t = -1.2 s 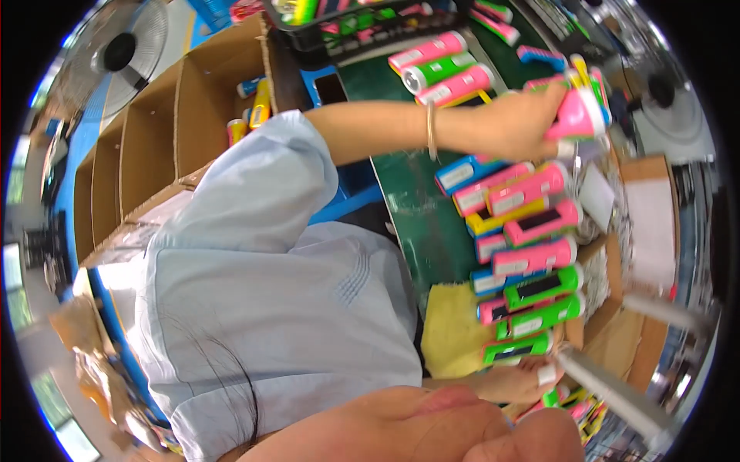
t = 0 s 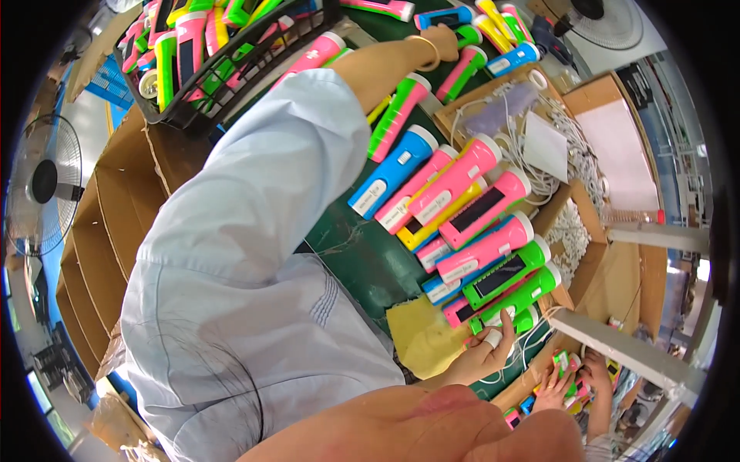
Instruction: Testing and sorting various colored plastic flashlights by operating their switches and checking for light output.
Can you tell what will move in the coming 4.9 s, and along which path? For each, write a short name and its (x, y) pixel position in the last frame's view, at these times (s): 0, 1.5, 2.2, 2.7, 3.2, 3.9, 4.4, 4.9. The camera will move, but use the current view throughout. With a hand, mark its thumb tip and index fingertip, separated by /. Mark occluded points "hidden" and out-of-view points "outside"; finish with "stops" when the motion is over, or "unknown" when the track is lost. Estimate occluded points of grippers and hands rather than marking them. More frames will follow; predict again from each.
pink flashlight with green back: (462, 37) (447, 302) (425, 338) (437, 312) (450, 301) (506, 255) (480, 283) (468, 282)
white USB charging cable: (509, 314) (499, 324) (484, 286) (524, 287) (472, 321) (508, 311) (443, 333) (436, 339)
left hand: (461, 55)/(443, 39) (482, 292)/(476, 299) (440, 360)/(445, 339) (462, 332)/(468, 310) (482, 292)/(477, 295) (535, 247)/(535, 241) (503, 246)/(521, 266) (470, 229)/(511, 263)
right hand: (493, 337)/(507, 315) (491, 330)/(485, 312) (484, 309)/(475, 301) (496, 297)/(502, 288) (467, 330)/(465, 321) (502, 318)/(507, 307) (418, 345)/(436, 331) (411, 334)/(444, 325)

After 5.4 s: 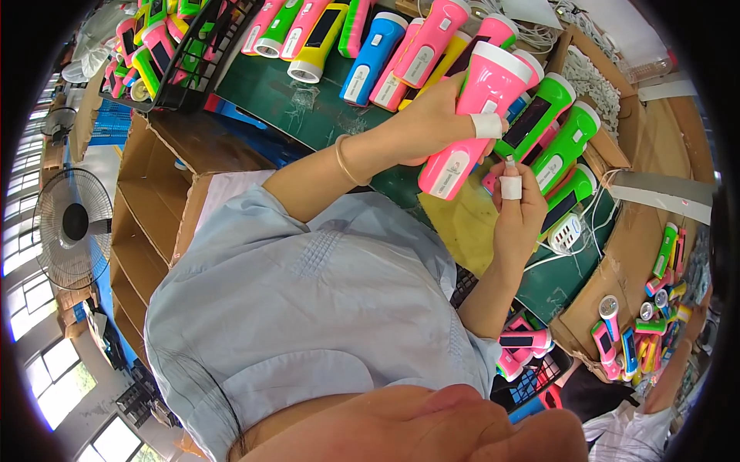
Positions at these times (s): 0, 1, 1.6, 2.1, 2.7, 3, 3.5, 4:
pink flashlight with green back: (476, 121) (483, 133) (478, 181) (578, 159) (528, 118) (520, 123) outside hidden
white USB charging cable: (510, 165) (505, 146) (537, 116) hidden hidden hidden (510, 140) hidden
left hand: (501, 127)/(498, 102) (494, 162)/(482, 97) (488, 212)/(489, 160) (549, 115)/(545, 67) (566, 66)/(566, 69) (554, 71)/(554, 61) outside unknown
right hand: (508, 170)/(499, 166) (508, 151)/(514, 162) (530, 131)/(523, 135) (557, 193)/(543, 174) (490, 159)/(505, 147) (472, 159)/(497, 152) (506, 169)/(513, 147) (558, 155)/(556, 158)

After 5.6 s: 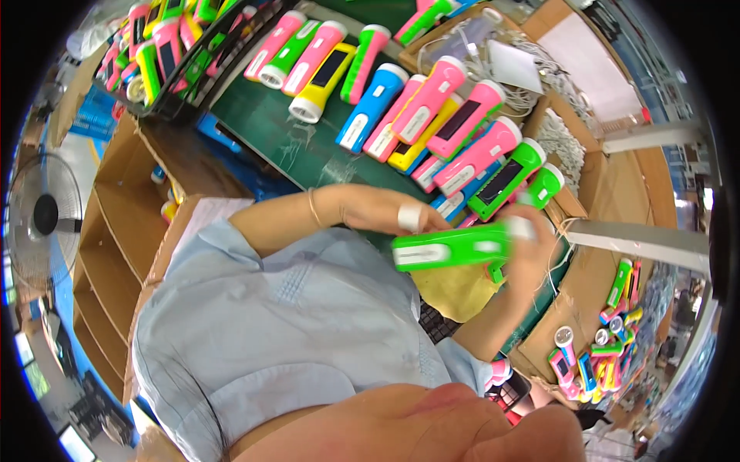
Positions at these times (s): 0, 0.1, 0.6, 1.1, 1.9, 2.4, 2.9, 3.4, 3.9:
green flashlight with pink back: (460, 246) (425, 244) (447, 204) (432, 246) (440, 215) (470, 189) (486, 142) (468, 166) (450, 185)
white USB charging cable: (524, 199) (481, 189) (482, 235) (484, 181) (511, 214) (497, 241) (508, 214) (463, 236) (446, 261)
left hand: (426, 235)/(451, 240) (436, 258)/(452, 248) (481, 177)/(489, 204) (462, 265)/(465, 249) (477, 197)/(476, 205) (495, 176)/(501, 181) (511, 122)/(512, 130) (485, 113)/(508, 146) (432, 115)/(488, 153)
right hand: (519, 236)/(515, 229) (477, 213)/(479, 201) (470, 242)/(467, 229) (475, 201)/(468, 202) (493, 227)/(489, 217) (498, 247)/(499, 230) (505, 217)/(507, 206) (435, 252)/(442, 231) (409, 288)/(404, 273)

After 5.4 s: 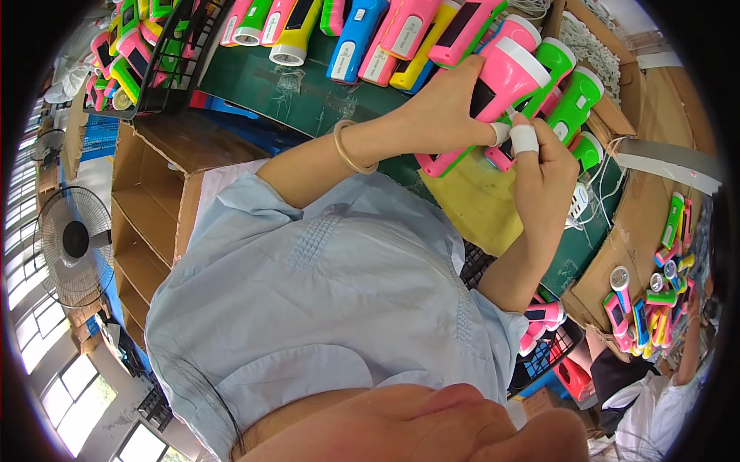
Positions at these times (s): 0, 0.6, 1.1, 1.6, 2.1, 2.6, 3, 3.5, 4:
green flashlight with pink back: (482, 110) (502, 108) (511, 110) (637, 252) (661, 238) stops
green flashlight with pink back: hidden hidden hidden hidden (495, 107) (458, 155) (481, 113) (473, 161) (463, 186)
white USB charging cable: (512, 117) hidden hidden hidden (609, 112) (552, 112) (520, 150) (518, 82) (501, 75)
left hand: (501, 140)/(490, 81) (530, 82)/(537, 63) (527, 38)/(530, 68) outside (451, 88)/(490, 129) (488, 176)/(496, 153) (504, 68)/(525, 106) (508, 155)/(511, 159) (501, 194)/(503, 189)
right hand: (514, 125)/(516, 138) (505, 137)/(497, 115) (522, 120)/(509, 114) (633, 255)/(639, 254) (591, 138)/(589, 96) (515, 120)/(530, 105) (498, 162)/(497, 144) (519, 90)/(512, 100) (518, 124)/(490, 115)

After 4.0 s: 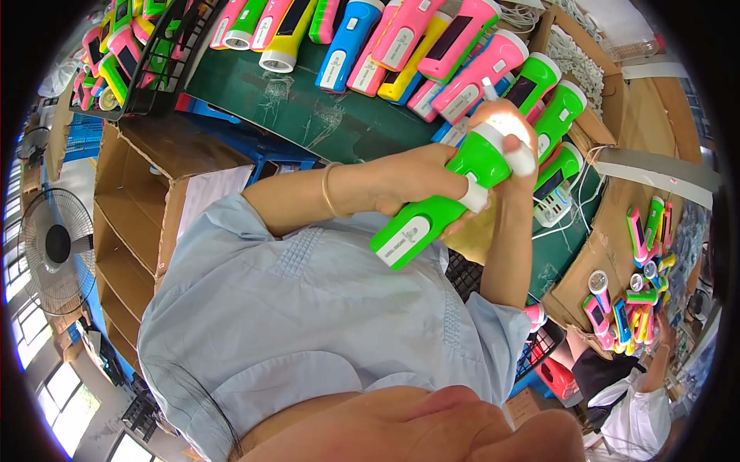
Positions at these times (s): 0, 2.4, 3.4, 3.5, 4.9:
green flashlight with pink back: (449, 196) (492, 79) (440, 99) (440, 100) (462, 112)
white USB charging cable: (489, 89) (479, 160) (485, 160) (485, 160) (493, 127)
left hand: (485, 204)/(486, 198) (490, 27)/(523, 60) (452, 60)/(483, 80) (456, 66)/(482, 84) (477, 137)/(461, 66)
right hand: (504, 137)/(476, 127) (461, 189)/(463, 166) (482, 170)/(476, 166) (481, 170)/(475, 167) (506, 141)/(502, 137)

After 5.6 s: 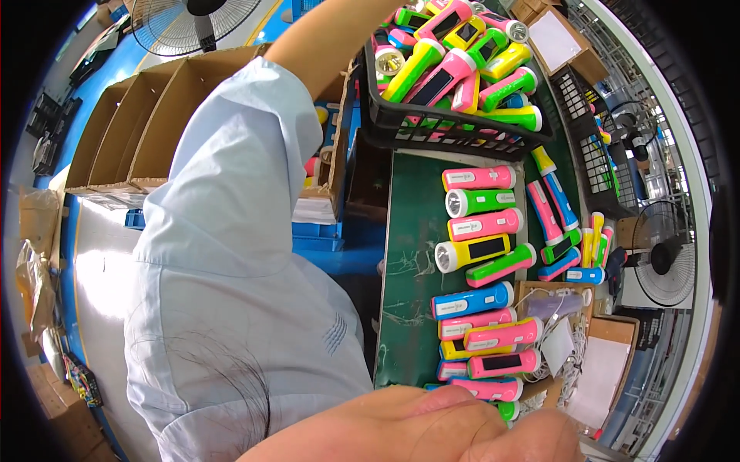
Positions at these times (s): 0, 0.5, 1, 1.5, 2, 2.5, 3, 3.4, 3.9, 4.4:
pink flashlight with blue back: (543, 210) (543, 210) (543, 210) (543, 210) (583, 336) (406, 424) (441, 405) (465, 413) (496, 396) (478, 409)
white USB charging cable: hidden hidden hidden (451, 441) (465, 441) (464, 423) (434, 424) (441, 439) (457, 434) (430, 429)
left hand: outside (448, 13)/outside (568, 140)/(580, 141) (529, 191)/(537, 193) (564, 322)/(589, 307) (422, 420)/(416, 425) (476, 409)/(459, 422) (475, 427)/(491, 411) (527, 399)/(523, 393) (517, 400)/(504, 415)
right hand: (494, 416)/(490, 407) (506, 401)/(505, 393) (456, 451)/(472, 447) (435, 452)/(448, 443) (459, 456)/(469, 445) (452, 438)/(454, 433) (417, 422)/(427, 415) (440, 445)/(446, 434) (454, 435)/(459, 432) (410, 427)/(428, 425)

